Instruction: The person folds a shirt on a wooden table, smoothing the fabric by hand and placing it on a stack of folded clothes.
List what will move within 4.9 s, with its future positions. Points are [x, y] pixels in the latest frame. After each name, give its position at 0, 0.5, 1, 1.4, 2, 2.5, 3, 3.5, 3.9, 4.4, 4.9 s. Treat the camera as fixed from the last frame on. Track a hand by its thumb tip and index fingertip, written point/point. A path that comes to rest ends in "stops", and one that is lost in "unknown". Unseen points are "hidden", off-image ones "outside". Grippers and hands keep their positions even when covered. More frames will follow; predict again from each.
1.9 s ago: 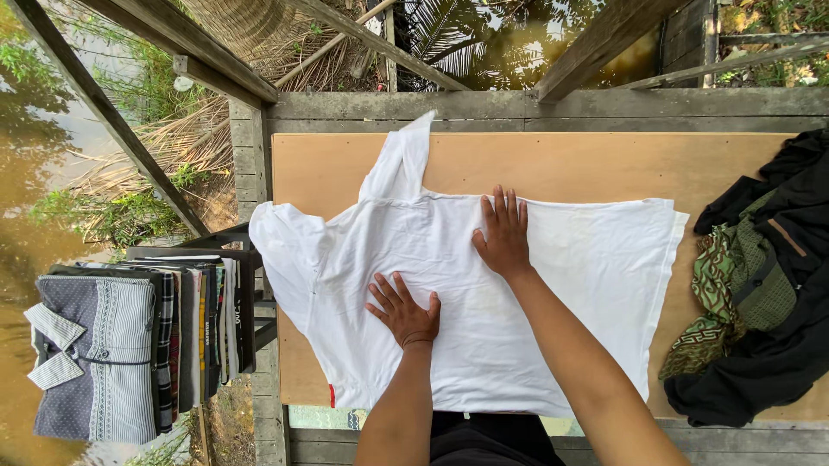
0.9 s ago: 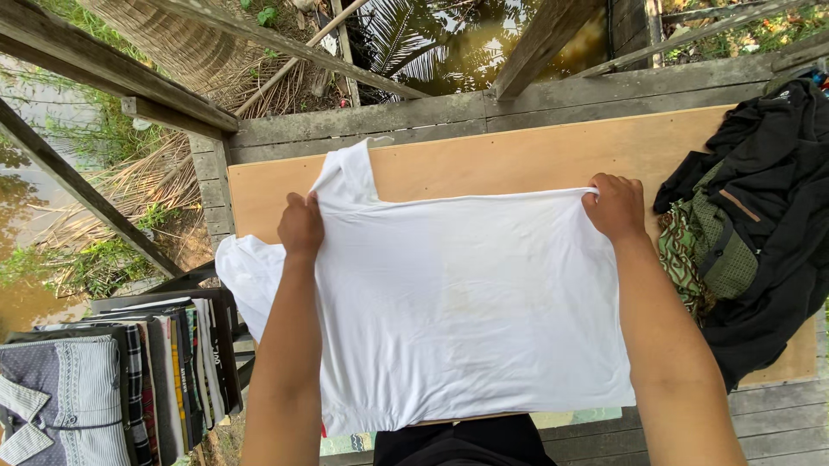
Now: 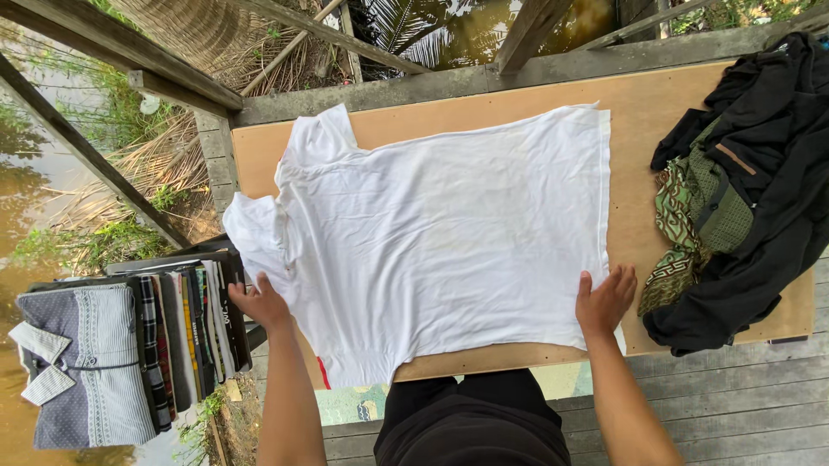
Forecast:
white long-sleeved shirt with red stripe: [430, 246] [425, 249] [432, 248] [408, 246] [414, 247] [416, 246] [416, 243] [422, 244] [423, 246] [432, 253] [435, 250]
left hand: [265, 272]/[230, 279] [220, 272]/[208, 284] [297, 249]/[262, 244] [261, 253]/[231, 256] [338, 265]/[299, 243] [506, 354]/[524, 322] [536, 372]/[557, 336] [507, 317]/[511, 293] [381, 306]/[356, 282] [392, 360]/[364, 333] [349, 380]/[311, 374]
right hand: [581, 272]/[616, 263] [591, 285]/[605, 286] [595, 273]/[615, 275] [573, 280]/[587, 279] [582, 280]/[598, 283] [543, 204]/[562, 179] [519, 167]/[538, 132] [518, 179]/[546, 144] [507, 304]/[526, 271] [555, 333]/[586, 303] [578, 350]/[593, 328]

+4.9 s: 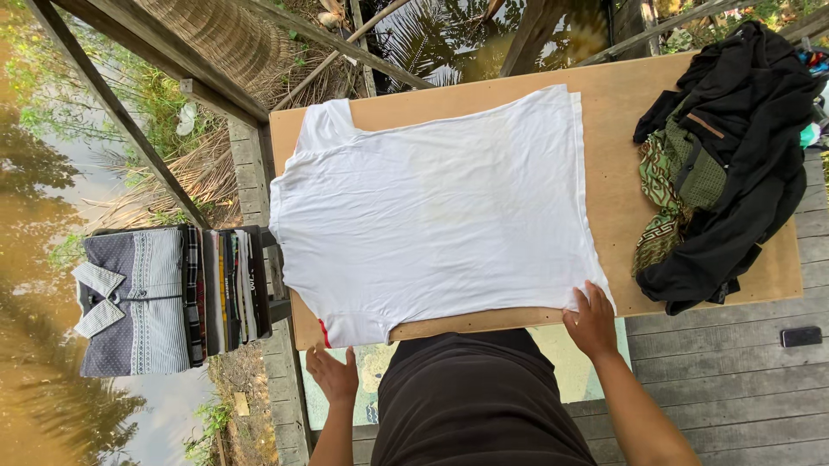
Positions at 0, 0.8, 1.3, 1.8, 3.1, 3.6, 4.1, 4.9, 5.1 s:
white long-sleeved shirt with red stripe: [430, 220] [427, 218] [429, 221] [421, 214] [421, 205] stops
left hand: [351, 348]/[315, 339] [355, 341]/[342, 331] [386, 313]/[373, 290] [408, 303]/[395, 275] [318, 254]/[296, 240] [395, 208]/[386, 185] [364, 197]/[350, 178] [393, 166]/[382, 142] [434, 179]/[430, 153]
right hand: [565, 308]/[576, 286] [583, 308]/[578, 295] [492, 283]/[498, 258] [465, 281]/[470, 247] [549, 200]/[578, 179] [437, 200]/[438, 171] [492, 165]/[507, 139] [503, 129]/[522, 104] [433, 176]/[435, 147]

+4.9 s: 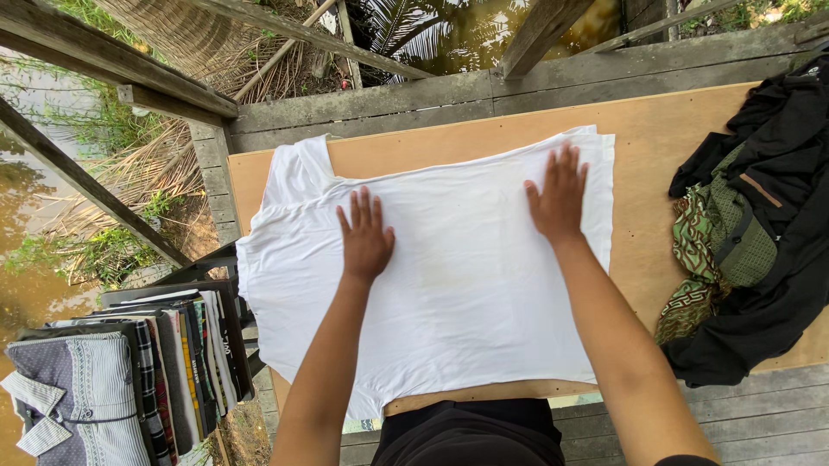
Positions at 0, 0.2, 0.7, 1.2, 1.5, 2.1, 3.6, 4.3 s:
left hand: [390, 228]/[375, 198] [440, 244]/[435, 212] [294, 246]/[266, 226] [420, 323]/[407, 294] [330, 345]/[300, 327] [432, 359]/[420, 329] [350, 432]/[350, 418] [281, 342]/[271, 310]
right hand: [526, 182]/[553, 151] [439, 243]/[442, 207] [512, 227]/[532, 190] [444, 321]/[449, 286] [561, 320]/[593, 294] [493, 348]/[502, 315] [607, 370]/[607, 365] [620, 296]/[626, 287]

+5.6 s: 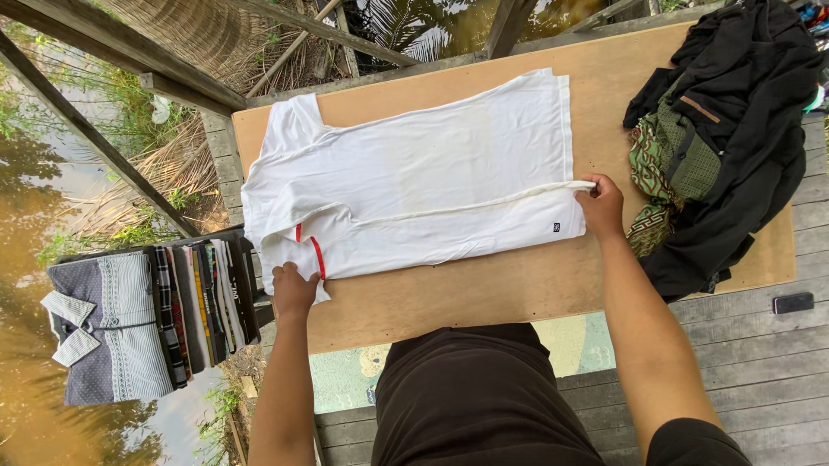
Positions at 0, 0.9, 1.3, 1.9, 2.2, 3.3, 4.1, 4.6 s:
left hand: [320, 276]/[293, 268] [291, 236]/[289, 246] [292, 255]/[276, 243] [283, 274]/[281, 275] [290, 279]/[285, 277] [321, 279]/[314, 261] [446, 269]/[433, 239] [328, 288]/[305, 273]
right hand: [574, 192]/[582, 177] [568, 196]/[581, 179] [569, 191]/[581, 181] [570, 192]/[579, 184] [574, 189]/[580, 182] [566, 194]/[584, 185] [444, 261]/[449, 228] [549, 253]/[569, 225]

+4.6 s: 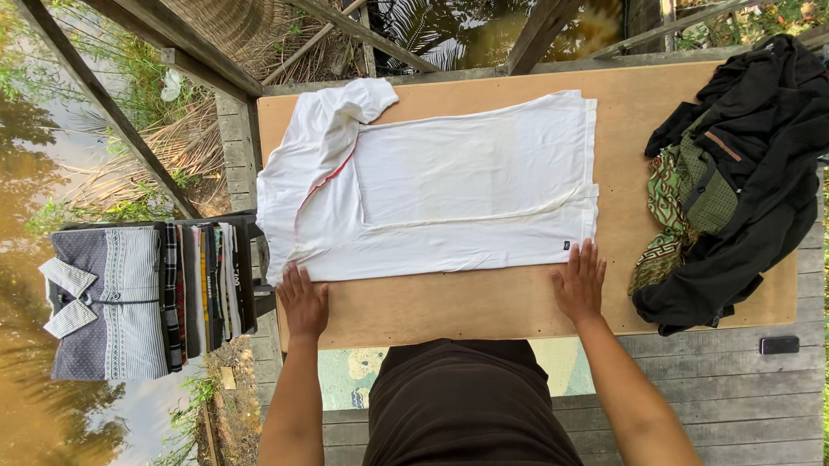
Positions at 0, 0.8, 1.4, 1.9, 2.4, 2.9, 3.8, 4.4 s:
white long-sleeved shirt with red stripe: [427, 195] [413, 188] [404, 185] [402, 186] [422, 193] [426, 193] [419, 198] [418, 195]
left hand: [327, 284]/[304, 266] [355, 245]/[321, 231] [360, 248]/[326, 233] [356, 246]/[323, 230] [356, 253]/[326, 238] [336, 279]/[316, 259] [360, 258]/[362, 238] [393, 245]/[386, 211]
right hand: [552, 270]/[573, 244] [402, 151]/[397, 133] [378, 94]/[368, 83] [439, 106]/[437, 92] [511, 214]/[514, 200] [530, 214]/[536, 201] [429, 238]/[436, 213] [404, 244]/[416, 207]

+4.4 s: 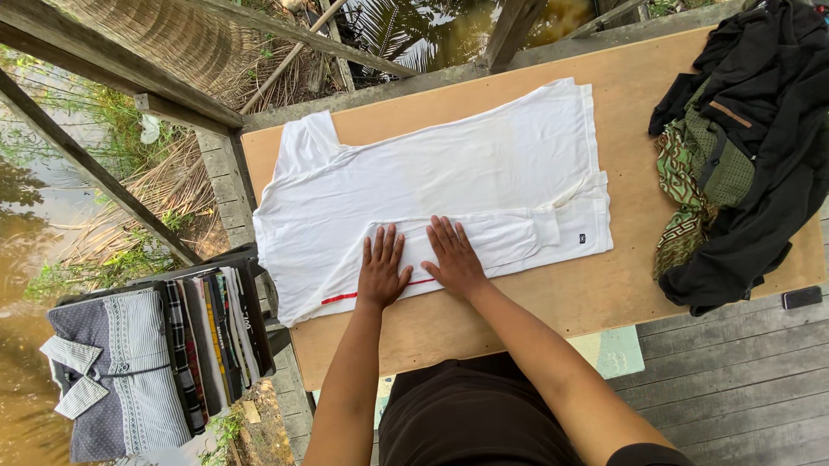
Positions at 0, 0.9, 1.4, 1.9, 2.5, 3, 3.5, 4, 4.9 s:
white long-sleeved shirt with red stripe: [430, 211] [436, 208] [433, 208] [432, 213] [435, 210] [427, 205] [429, 210] [433, 230] [431, 233]
left hand: [411, 266]/[400, 233] [426, 268]/[416, 238] [336, 286]/[308, 263] [338, 278]/[310, 260] [361, 207]/[340, 187] [295, 160]/[274, 146] [283, 164]/[279, 164] [285, 230]/[278, 226] [295, 236]/[290, 235]
right hand: [422, 264]/[430, 225] [439, 264]/[444, 229] [488, 253]/[502, 217] [556, 239]/[583, 217] [477, 203]/[483, 174] [551, 115]/[543, 88] [570, 119]/[569, 115] [580, 178]/[578, 170] [577, 193]/[576, 187]

